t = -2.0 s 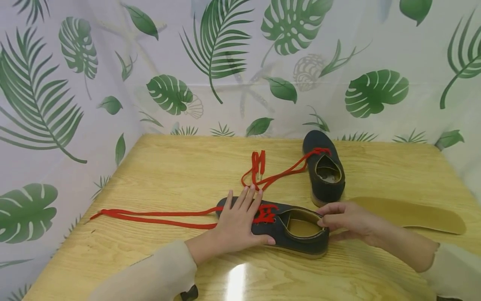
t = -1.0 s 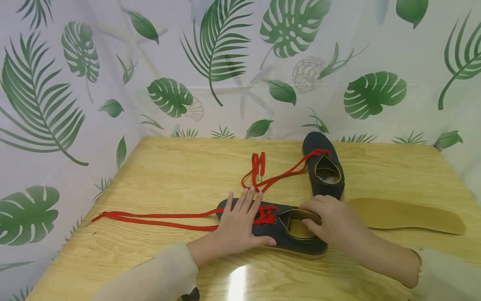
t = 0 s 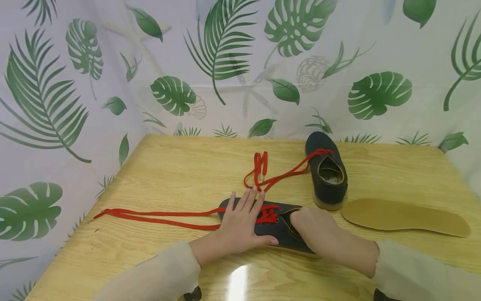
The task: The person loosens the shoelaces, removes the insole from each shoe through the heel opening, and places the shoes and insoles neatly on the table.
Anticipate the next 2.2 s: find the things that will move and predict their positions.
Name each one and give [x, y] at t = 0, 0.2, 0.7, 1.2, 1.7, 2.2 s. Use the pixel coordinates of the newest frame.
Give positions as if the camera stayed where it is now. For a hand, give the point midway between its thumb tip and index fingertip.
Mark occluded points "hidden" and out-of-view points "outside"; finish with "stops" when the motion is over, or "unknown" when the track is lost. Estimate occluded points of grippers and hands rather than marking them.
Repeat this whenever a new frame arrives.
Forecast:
tan insole: hidden hidden hidden [302, 223] [316, 220] [337, 218]
right hand: [303, 222] [302, 219] [300, 220] [299, 211] [314, 202] [349, 203]

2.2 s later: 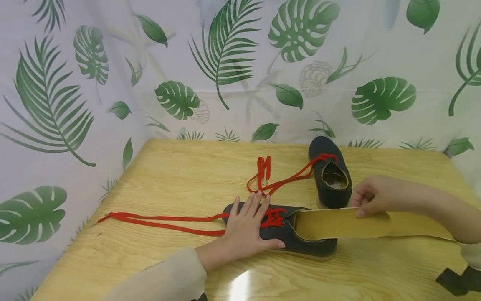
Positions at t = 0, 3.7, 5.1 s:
tan insole: [342, 223] [425, 270] [425, 270]
left hand: [281, 212] [286, 216] [298, 233]

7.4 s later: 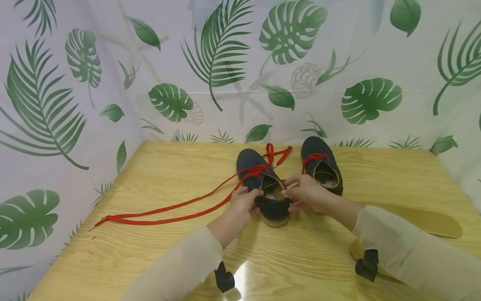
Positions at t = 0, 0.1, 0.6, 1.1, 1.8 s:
navy shoe with red laces: [263, 184] [265, 182] [272, 176] [275, 171] [276, 170]
left hand: [261, 187] [263, 185] [267, 177] [271, 171] [270, 172]
right hand: [286, 186] [286, 186] [288, 182] [292, 175] [291, 174]

